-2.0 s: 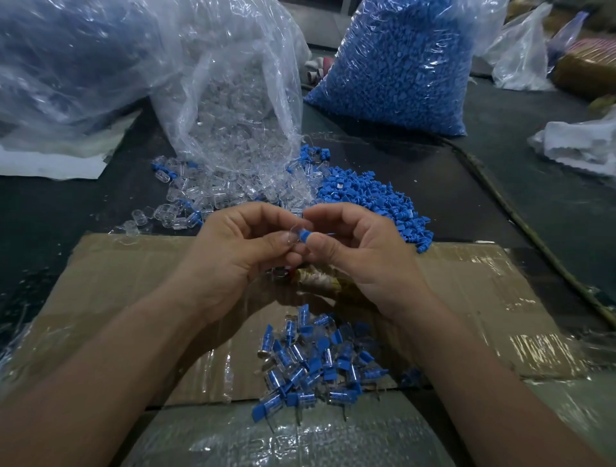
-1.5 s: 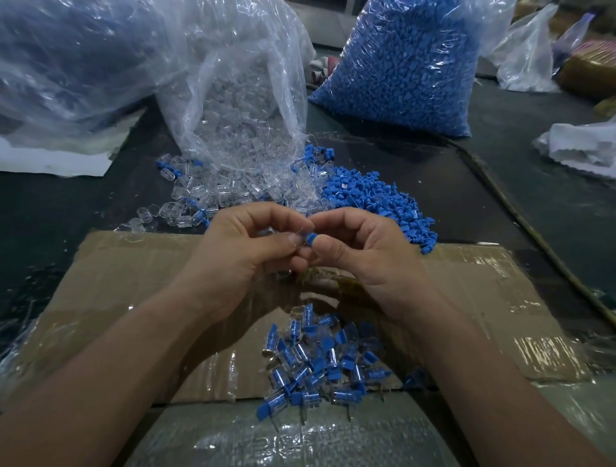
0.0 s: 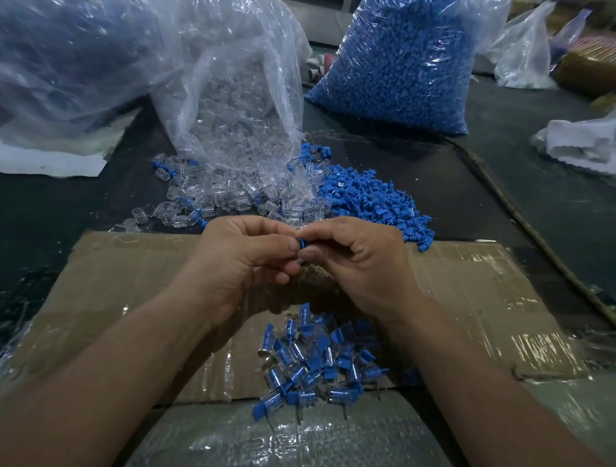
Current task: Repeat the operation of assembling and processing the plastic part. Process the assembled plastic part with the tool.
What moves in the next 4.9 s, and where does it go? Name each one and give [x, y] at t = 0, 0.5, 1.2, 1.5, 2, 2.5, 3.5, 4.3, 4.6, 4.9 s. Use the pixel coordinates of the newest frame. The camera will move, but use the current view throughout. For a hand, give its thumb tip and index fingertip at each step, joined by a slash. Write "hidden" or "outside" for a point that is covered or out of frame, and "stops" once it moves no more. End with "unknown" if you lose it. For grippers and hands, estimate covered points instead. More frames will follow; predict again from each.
pliers with yellow taped handle: [321, 280] [321, 280] [325, 273] [323, 265] [344, 217] [326, 225] [322, 231] [323, 249] [322, 262] [324, 268]
blue and clear plastic part: [301, 244] [301, 245] [282, 221] [277, 214] [264, 202] [269, 203] [266, 202] [338, 321] hidden hidden
left hand: [299, 254]/[299, 245] [299, 254]/[298, 246] [280, 231]/[278, 223] [275, 223]/[273, 216] [267, 212]/[261, 203] [270, 209]/[265, 203] [267, 210]/[268, 206] [339, 323]/[343, 314] [278, 213]/[280, 213] [252, 216]/[261, 196]
right hand: [301, 248]/[296, 226] [300, 250]/[296, 226] [343, 308]/[330, 234] [333, 277]/[330, 245] [350, 240]/[360, 216] [322, 250]/[332, 224] [324, 254]/[323, 235] [322, 271]/[326, 230] [315, 292]/[323, 238] [317, 307]/[325, 240]

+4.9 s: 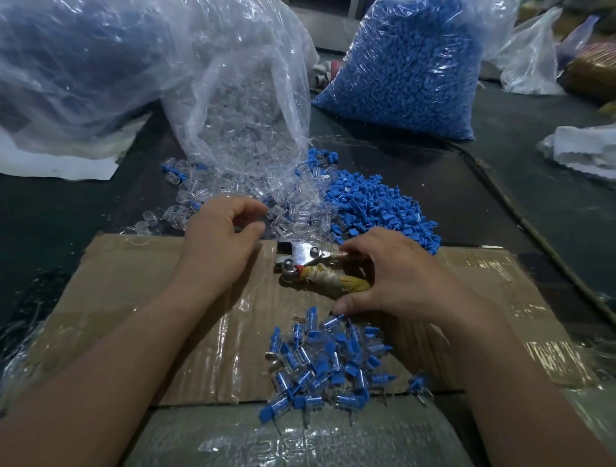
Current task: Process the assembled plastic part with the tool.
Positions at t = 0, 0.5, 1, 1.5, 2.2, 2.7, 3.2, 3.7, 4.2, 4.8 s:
pliers with yellow taped handle: [330, 272] [324, 271] [332, 286] stops
blue and clear plastic part: hidden hidden [261, 207] [293, 231] [282, 230] [289, 226] [297, 229] [304, 240] [307, 238] [306, 247]
small blue plastic insert: hidden hidden hidden hidden hidden hidden [318, 224] [309, 237] [309, 236] [307, 247]
left hand: [260, 220]/[269, 201] [277, 218]/[280, 218] [255, 202]/[260, 202] [289, 230]/[296, 234] [286, 240]/[282, 221] [289, 233]/[293, 221] [299, 236]/[294, 225] [308, 248]/[311, 237] [307, 244]/[308, 237] [306, 259]/[307, 250]
right hand: [323, 312]/[331, 245] [322, 283]/[329, 252] [331, 260]/[334, 252] [362, 231]/[364, 240] [356, 224]/[356, 224] [357, 222]/[355, 222] [320, 225]/[322, 217] [309, 235]/[314, 241] [298, 244]/[306, 243] [299, 262]/[294, 221]

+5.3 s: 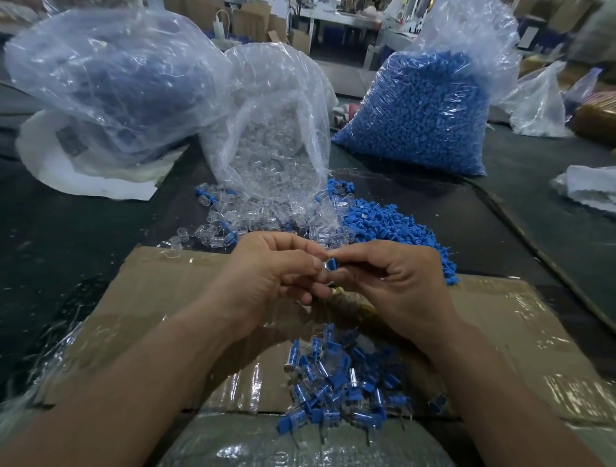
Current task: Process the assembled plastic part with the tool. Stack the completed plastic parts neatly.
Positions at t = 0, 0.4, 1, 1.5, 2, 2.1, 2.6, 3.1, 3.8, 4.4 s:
pliers with yellow taped handle: [348, 301] [348, 301] [348, 296] [373, 254] [355, 253] [353, 254] [351, 260] [354, 261] [365, 268] [366, 303]
blue and clear plastic part: [330, 264] [329, 263] [310, 242] [295, 230] [304, 232] [304, 231] [304, 232] [304, 232] [288, 214] [354, 325]
small blue plastic insert: [332, 264] [329, 263] [310, 242] [295, 230] [304, 232] [304, 231] [304, 232] [304, 232] [288, 214] hidden
left hand: [324, 274]/[328, 266] [325, 272]/[324, 264] [306, 252]/[307, 245] [294, 237]/[292, 233] [305, 240]/[303, 234] [306, 238]/[305, 234] [304, 240]/[305, 235] [304, 242]/[307, 238] [286, 218]/[285, 213] [360, 320]/[357, 327]
right hand: [331, 267]/[326, 237] [324, 275]/[327, 245] [348, 323]/[345, 266] [380, 266]/[380, 248] [348, 268]/[358, 252] [347, 269]/[356, 254] [337, 275]/[353, 273] [343, 276]/[352, 270] [354, 287]/[365, 271] [342, 338]/[345, 280]

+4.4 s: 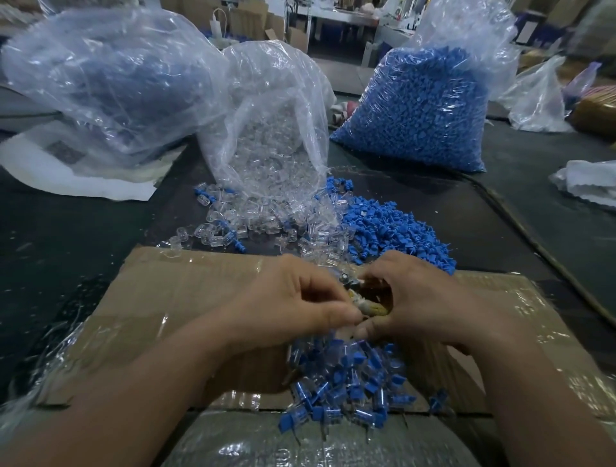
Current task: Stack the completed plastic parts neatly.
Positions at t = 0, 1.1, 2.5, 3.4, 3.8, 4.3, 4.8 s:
blue and clear plastic part: hidden [295, 232] [329, 254] [329, 253] [333, 252] stops
left hand: [360, 318]/[357, 324] [294, 233]/[299, 225] [327, 259]/[327, 248] [327, 257]/[323, 254] [328, 267]/[327, 256] [329, 269]/[329, 257] [331, 278]/[331, 259]
right hand: [343, 336]/[345, 278] [354, 255]/[343, 231] [334, 258]/[334, 255] [320, 266]/[320, 231] [335, 258]/[331, 226] [345, 254]/[330, 232] [337, 257]/[331, 232]

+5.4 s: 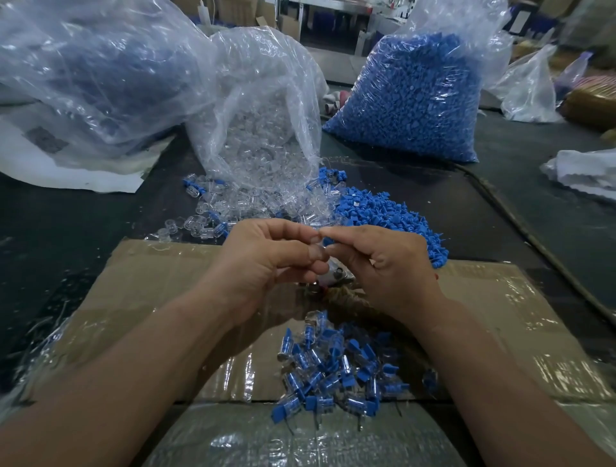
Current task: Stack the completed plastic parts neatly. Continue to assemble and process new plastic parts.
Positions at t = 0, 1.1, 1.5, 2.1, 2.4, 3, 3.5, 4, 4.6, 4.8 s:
pliers with yellow taped handle: [352, 299] [352, 299] [352, 299] [351, 291] [353, 278] [364, 244] [351, 249] [350, 250] [370, 247] [362, 259]
blue and clear plastic part: [325, 242] [327, 253] [313, 236] [303, 231] [298, 226] [307, 226] [305, 222] [302, 219] [344, 326] hidden
left hand: [321, 263]/[327, 250] [326, 264]/[327, 255] [310, 245]/[309, 241] [300, 241]/[299, 234] [295, 236]/[294, 225] [304, 233]/[304, 227] [305, 230]/[304, 224] [303, 229]/[304, 224] [347, 314]/[344, 311] [324, 251]/[315, 265]
right hand: [330, 245]/[321, 222] [325, 255]/[317, 235] [335, 265]/[337, 237] [355, 312]/[345, 266] [360, 285]/[354, 278] [366, 260]/[366, 238] [347, 269]/[357, 262] [343, 267]/[352, 263] [364, 263]/[372, 245] [344, 277]/[361, 255]

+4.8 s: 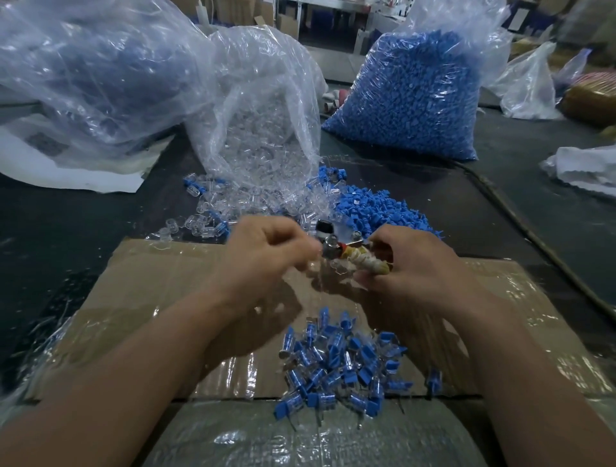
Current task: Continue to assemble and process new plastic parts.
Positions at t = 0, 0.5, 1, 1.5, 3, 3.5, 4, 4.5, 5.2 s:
pliers with yellow taped handle: [363, 256] [347, 281] [353, 290] stops
blue and clear plastic part: hidden hidden hidden hidden [326, 239] [328, 243] [329, 245] [325, 253] [324, 254]
left hand: [325, 248]/[316, 262] [281, 234]/[289, 214] [294, 238]/[300, 220] [296, 241]/[295, 240] [327, 256]/[330, 238] [331, 255]/[331, 239] [327, 255]/[329, 245] [323, 271]/[321, 260] [319, 275]/[326, 259]
right hand: [346, 274]/[363, 253] [326, 317]/[341, 266] [364, 228]/[357, 227] [338, 249]/[343, 244] [323, 241]/[324, 236] [323, 245]/[334, 250] [321, 255]/[334, 247] [319, 267]/[316, 226] [324, 259]/[316, 233]

